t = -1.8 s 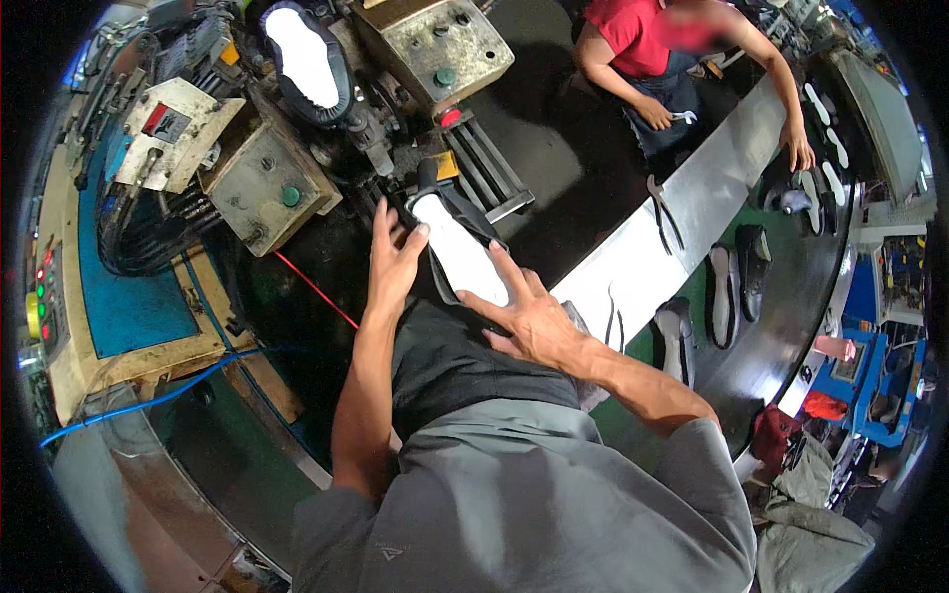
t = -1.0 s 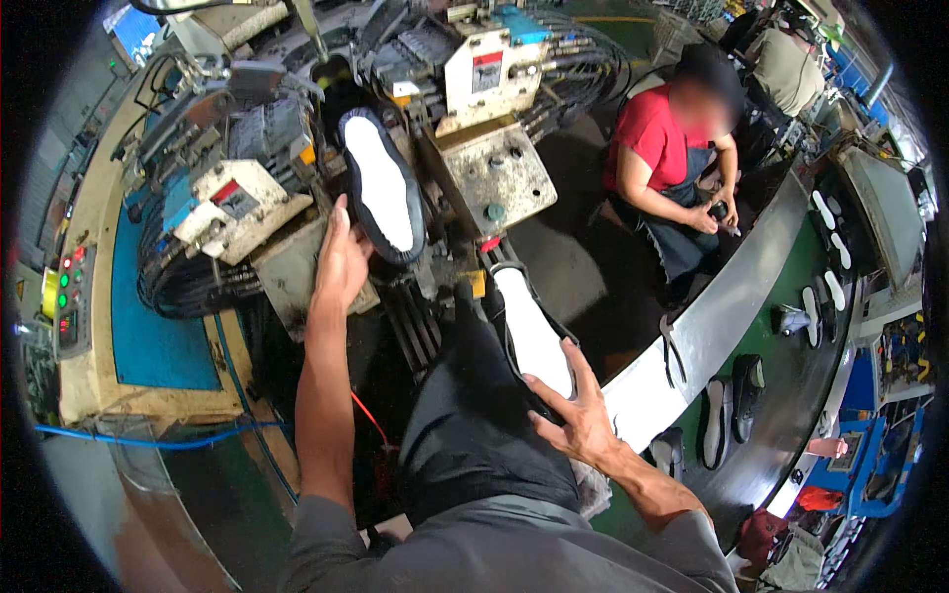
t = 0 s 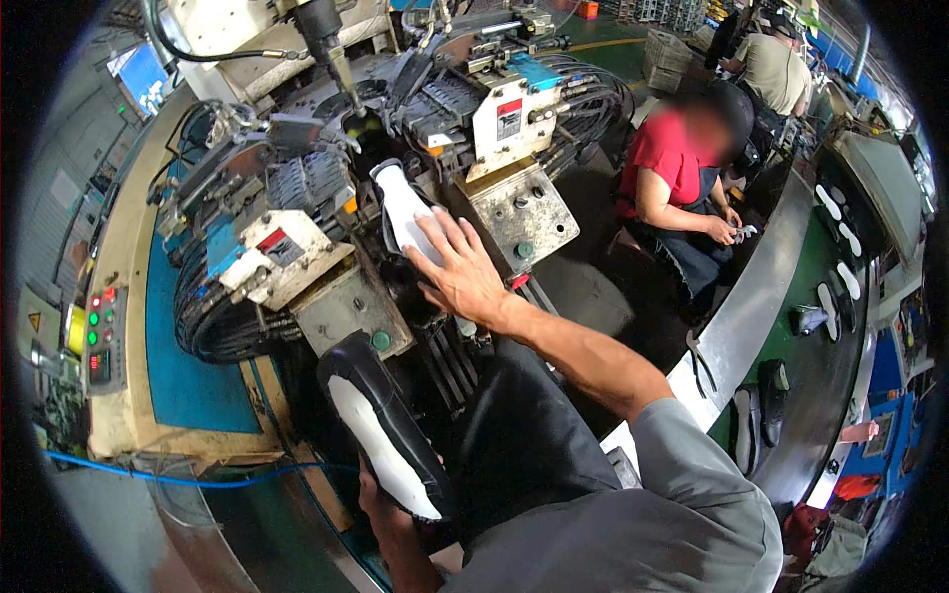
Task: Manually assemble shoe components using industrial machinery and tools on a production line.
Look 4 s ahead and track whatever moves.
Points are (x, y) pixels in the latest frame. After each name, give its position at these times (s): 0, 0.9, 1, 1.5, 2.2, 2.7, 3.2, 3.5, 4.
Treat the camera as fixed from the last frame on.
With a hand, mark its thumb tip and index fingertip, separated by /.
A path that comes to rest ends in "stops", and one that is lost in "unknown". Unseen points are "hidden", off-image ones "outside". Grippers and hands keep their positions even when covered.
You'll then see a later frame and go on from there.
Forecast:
black shoe with white insole: (385, 433) (458, 396) (460, 393) (455, 376) (532, 446) (546, 448) (530, 456) (544, 458) (579, 455)
black shoe with white insole: (408, 215) (380, 155) (376, 155) (386, 163) stops
left hand: (357, 475)/(387, 431) (434, 411)/(441, 392) (438, 407)/(447, 390) (468, 430)/(420, 382) (519, 490)/(492, 427) (543, 484)/(510, 432) (544, 504)/(491, 413) (558, 489)/(564, 451) (543, 490)/(541, 431)
right hand: (426, 286)/(407, 247) (387, 204)/(371, 171) (383, 202)/(367, 172) (395, 236)/(394, 197) (559, 397)/(539, 355) (558, 388)/(542, 361) (549, 467)/(558, 412) (552, 461)/(569, 415) (564, 466)/(596, 407)

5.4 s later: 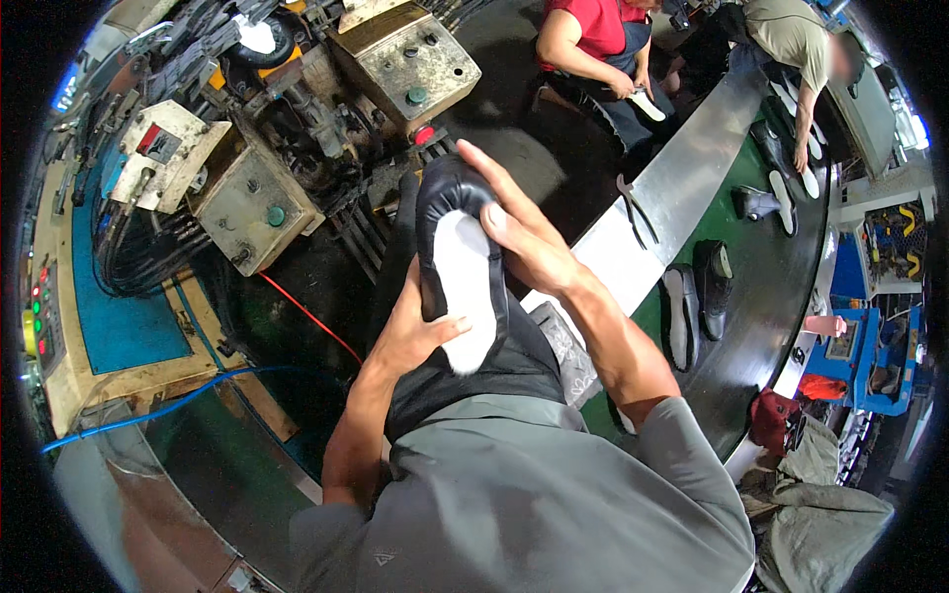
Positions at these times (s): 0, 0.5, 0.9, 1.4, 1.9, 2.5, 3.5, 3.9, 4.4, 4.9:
black shoe with white insole: (463, 270) (377, 326) (303, 486) (385, 555) hidden hidden (345, 556) hidden hidden hidden
black shoe with white insole: (259, 39) (259, 39) (259, 39) (259, 39) (259, 39) (272, 95) (303, 400) hidden hidden hidden
black shoe with white insole: hidden hidden hidden hidden hidden hidden hidden hidden (607, 400) (616, 337)
left hand: (470, 321)/(440, 242) (394, 348)/(371, 315) (331, 475)/(319, 479) (413, 557)/(378, 561) (236, 309)/(232, 294) (310, 133)/(228, 95) (300, 395)/(302, 393) (222, 411)/(220, 405) (399, 263)/(399, 247) (552, 260)/(554, 221)
right hand: (483, 212)/(467, 148) (435, 229)/(431, 214) (430, 243)/(423, 242) (426, 253)/(418, 254) (437, 250)/(430, 251) (404, 206)/(414, 139) (483, 257)/(476, 241) (541, 260)/(537, 246) (598, 431)/(637, 410) (613, 344)/(639, 326)

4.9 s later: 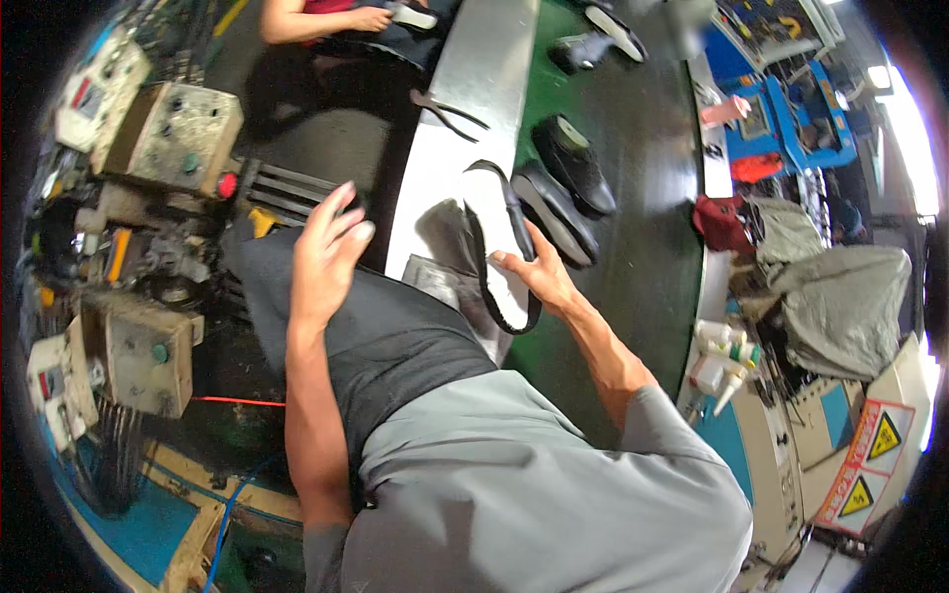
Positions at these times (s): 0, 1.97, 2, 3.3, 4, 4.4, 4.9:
black shoe with white insole: (500, 246) (275, 301) (257, 295) (66, 252) (38, 239) hidden (46, 240)
left hand: (364, 228)/(348, 188) (219, 309)/(220, 290) (208, 317)/(210, 296) (115, 429)/(103, 425) (113, 440)/(103, 430) (113, 441)/(102, 429) (115, 417)/(102, 405)
right hand: (495, 257)/(518, 221) (366, 348)/(315, 334) (359, 346)/(306, 329) (125, 302)/(86, 278) (72, 280)/(45, 258) (58, 282)/(39, 263) (238, 258)/(211, 237)

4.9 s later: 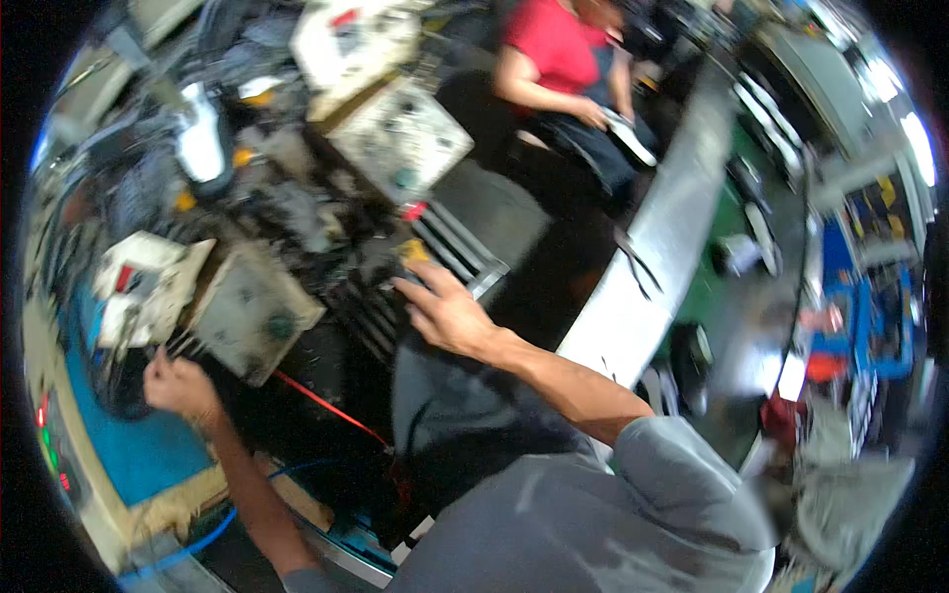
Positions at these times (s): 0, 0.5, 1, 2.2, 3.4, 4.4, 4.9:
black shoe with white insole: (203, 139) (203, 139) (203, 139) (203, 139) (203, 139) (203, 139) (207, 256)
black shoe with white insole: (660, 388) (656, 393) (661, 379) (518, 444) (496, 444) (473, 382) (263, 199)
left hand: (169, 363)/(159, 344) (143, 356)/(134, 345) (462, 339)/(455, 306) (444, 366)/(444, 342) (430, 364)/(425, 344) (343, 322)/(340, 304) (231, 294)/(191, 254)
right hand: (416, 311)/(398, 279) (652, 436)/(681, 412) (638, 378)/(643, 369) (473, 397)/(467, 343) (471, 429)/(472, 368) (516, 436)/(491, 411) (350, 285)/(305, 239)

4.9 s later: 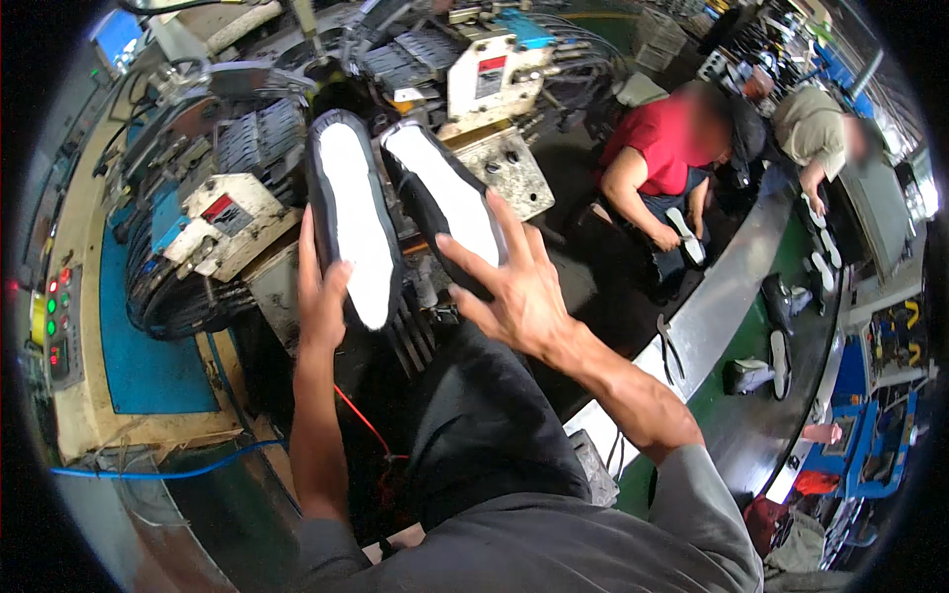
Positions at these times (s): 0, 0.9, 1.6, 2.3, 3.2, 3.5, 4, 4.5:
black shoe with white insole: (353, 219) (329, 416) (366, 347) (320, 444) (204, 462) stops
black shoe with white insole: (445, 200) (375, 183) (344, 133) stops
black shoe with white insole: hidden hidden hidden hidden (655, 480) (647, 476) (620, 405) (514, 416)
left hand: (350, 259)/(319, 209) (368, 455)/(302, 416) (394, 418)/(338, 375) (367, 476)/(312, 460) (396, 407)/(393, 394) (447, 382)/(445, 368) (613, 427)/(604, 382) (488, 449)/(494, 417)
right hand: (463, 294)/(445, 244) (381, 262)/(367, 205) (330, 155)/(324, 120) (435, 277)/(406, 240) (663, 473)/(688, 459) (646, 483)/(669, 479) (655, 409)/(624, 397) (552, 421)/(530, 410)

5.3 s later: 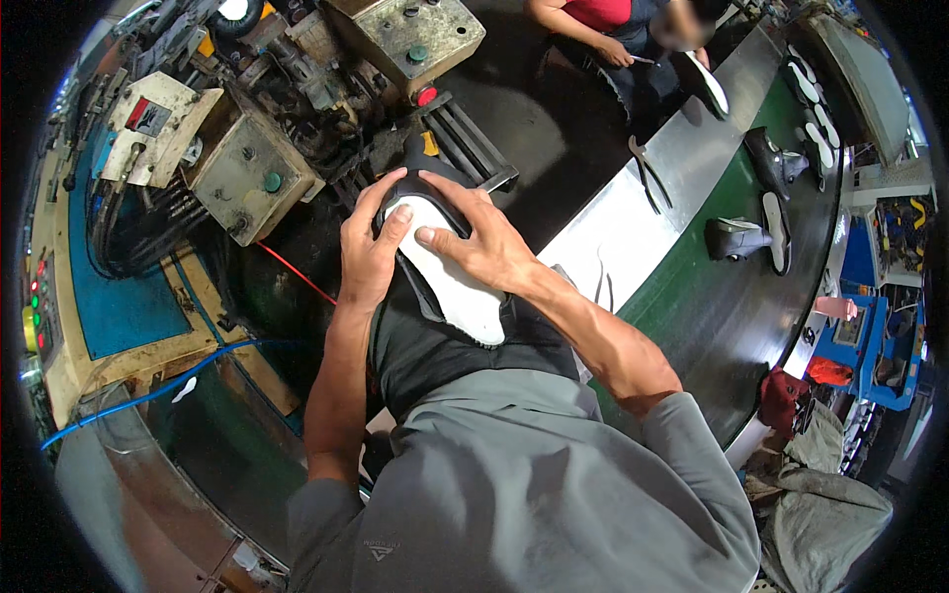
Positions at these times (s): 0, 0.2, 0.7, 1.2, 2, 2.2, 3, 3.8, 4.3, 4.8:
black shoe with white insole: (234, 13) (234, 13) (234, 13) (234, 13) (234, 13) (234, 13) (234, 13) (234, 13) (280, 43) (194, 205)
black shoe with white insole: (448, 264) (449, 267) (454, 263) (474, 257) (414, 242) (393, 221) (460, 210) (453, 226) (428, 86) (277, 15)
left hand: (405, 206)/(405, 177) (408, 207)/(401, 178) (422, 203)/(424, 169) (421, 204)/(431, 179) (395, 300)/(348, 195) (385, 273)/(338, 210) (441, 265)/(444, 228) (396, 182)/(398, 167) (262, 47)/(275, 45) (193, 287)/(228, 215)
right hand: (419, 240)/(427, 179) (419, 240)/(425, 176) (425, 239)/(433, 156) (453, 208)/(450, 168) (470, 309)/(473, 215) (463, 274)/(455, 184) (474, 305)/(452, 243) (479, 307)/(453, 275) (443, 190)/(425, 134) (295, 85)/(273, 46)

